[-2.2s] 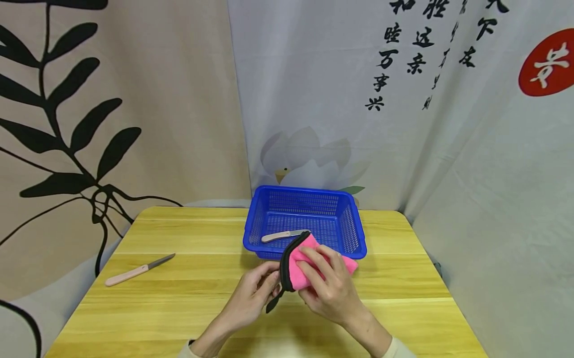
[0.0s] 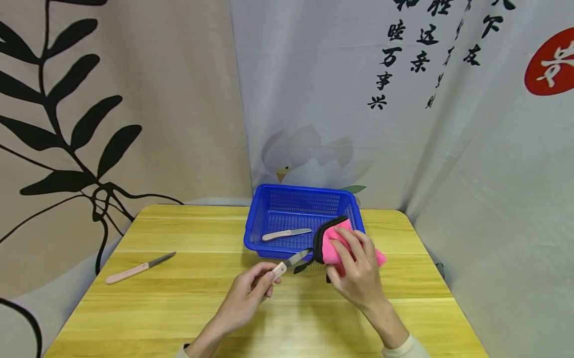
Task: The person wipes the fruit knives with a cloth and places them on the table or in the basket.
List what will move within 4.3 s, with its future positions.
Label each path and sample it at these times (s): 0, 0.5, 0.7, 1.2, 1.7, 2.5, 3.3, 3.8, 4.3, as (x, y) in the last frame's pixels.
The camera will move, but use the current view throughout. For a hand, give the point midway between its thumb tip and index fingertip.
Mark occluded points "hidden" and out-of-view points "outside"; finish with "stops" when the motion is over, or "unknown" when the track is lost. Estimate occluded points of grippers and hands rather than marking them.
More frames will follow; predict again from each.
pink cloth with black trim: (338, 244) (298, 270) (297, 271) (304, 262) (312, 255) (322, 251) (334, 246) (332, 248) (306, 267)
right hand: (326, 250) (290, 280) (288, 280) (294, 270) (304, 263) (314, 257) (325, 252) (322, 258) (300, 278)

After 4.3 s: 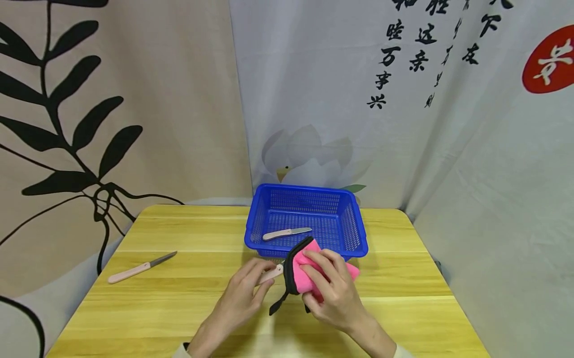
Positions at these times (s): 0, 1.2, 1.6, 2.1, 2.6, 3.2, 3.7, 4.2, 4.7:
pink cloth with black trim: (307, 266) (314, 258) (325, 251) (311, 263) (303, 268) (315, 259) (321, 254) (327, 252) (303, 269)
right hand: (301, 276) (306, 266) (317, 259) (304, 272) (296, 277) (306, 268) (312, 263) (317, 261) (296, 279)

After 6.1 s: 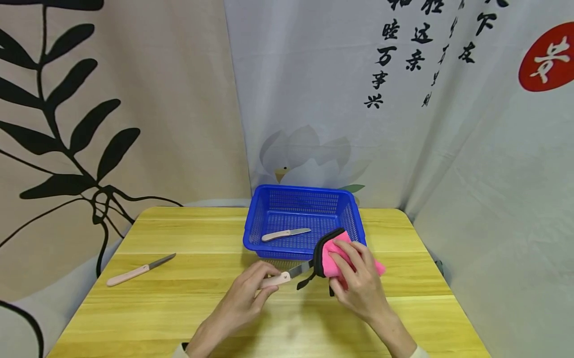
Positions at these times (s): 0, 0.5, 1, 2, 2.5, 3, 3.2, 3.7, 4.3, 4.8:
pink cloth with black trim: (337, 255) (350, 262) (358, 269) (357, 273) (350, 273) (338, 275) (332, 277) (325, 279) (315, 286) (299, 292)
fruit knife with pale pink handle: (287, 276) (284, 257) (291, 232) stops
left hand: (272, 282) (269, 265) (276, 240) (294, 223) (288, 234) (248, 241) (228, 243) (171, 253) (135, 265) (137, 270)
right hand: (328, 263) (341, 270) (349, 279) (347, 282) (340, 282) (329, 284) (323, 286) (317, 289) (306, 296) (291, 302)

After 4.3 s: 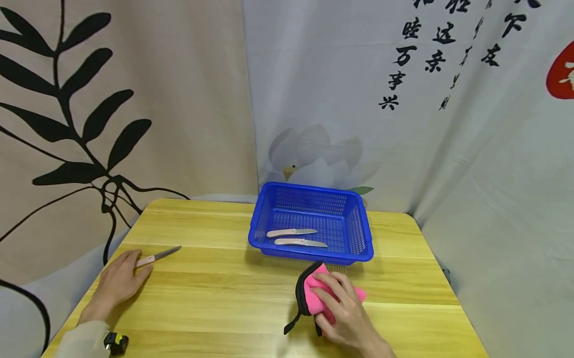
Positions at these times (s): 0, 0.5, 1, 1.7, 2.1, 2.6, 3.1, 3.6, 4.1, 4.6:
pink cloth with black trim: (319, 288) (303, 294) (298, 289) (301, 269) (300, 264) (298, 265) (307, 261) (319, 256) (332, 252) (311, 264)
fruit knife with pale pink handle: (149, 260) (153, 260) (168, 253) (239, 249) (272, 258) (271, 272) (280, 272) (290, 270) (290, 271) (285, 272)
left hand: (141, 256) (143, 261) (156, 257) (226, 253) (260, 261) (272, 268) (276, 270) stops
right hand: (310, 298) (294, 303) (292, 299) (292, 279) (290, 275) (290, 275) (298, 270) (310, 265) (322, 260) (304, 274)

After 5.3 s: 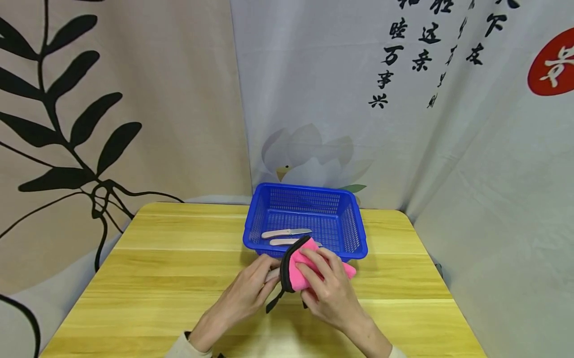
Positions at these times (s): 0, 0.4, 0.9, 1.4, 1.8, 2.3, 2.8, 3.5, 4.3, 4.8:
pink cloth with black trim: (304, 264) (312, 258) (323, 252) (341, 244) (311, 261) (300, 267) (309, 260) (328, 251) (354, 254) (345, 267)
fruit knife with pale pink handle: (275, 272) (283, 268) (285, 268) (282, 267) (282, 266) (271, 272) (280, 268) (282, 270) (270, 262) (265, 256)
left hand: (276, 272) (274, 274) (273, 274) (269, 273) (272, 271) (273, 271) (272, 273) (270, 275) (260, 269) (257, 263)
right hand: (297, 274) (303, 269) (314, 262) (330, 253) (304, 271) (293, 277) (302, 270) (319, 260) (343, 263) (334, 276)

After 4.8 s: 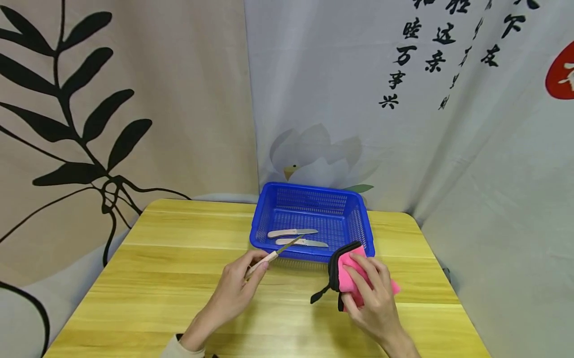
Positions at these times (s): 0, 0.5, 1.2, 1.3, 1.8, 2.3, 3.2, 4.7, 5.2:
pink cloth with black trim: (352, 268) (323, 272) (308, 270) (312, 267) (325, 256) (341, 250) (310, 270) (335, 252) (340, 252)
fruit knife with pale pink handle: (273, 256) (288, 262) (291, 266) (292, 267) (294, 270) (295, 271) hidden (294, 270) (293, 268)
left hand: (264, 262) (278, 268) (285, 273) stops
right hand: (341, 277) (313, 281) (300, 278) (303, 276) (316, 265) (330, 258) (301, 279) (326, 260) (329, 262)

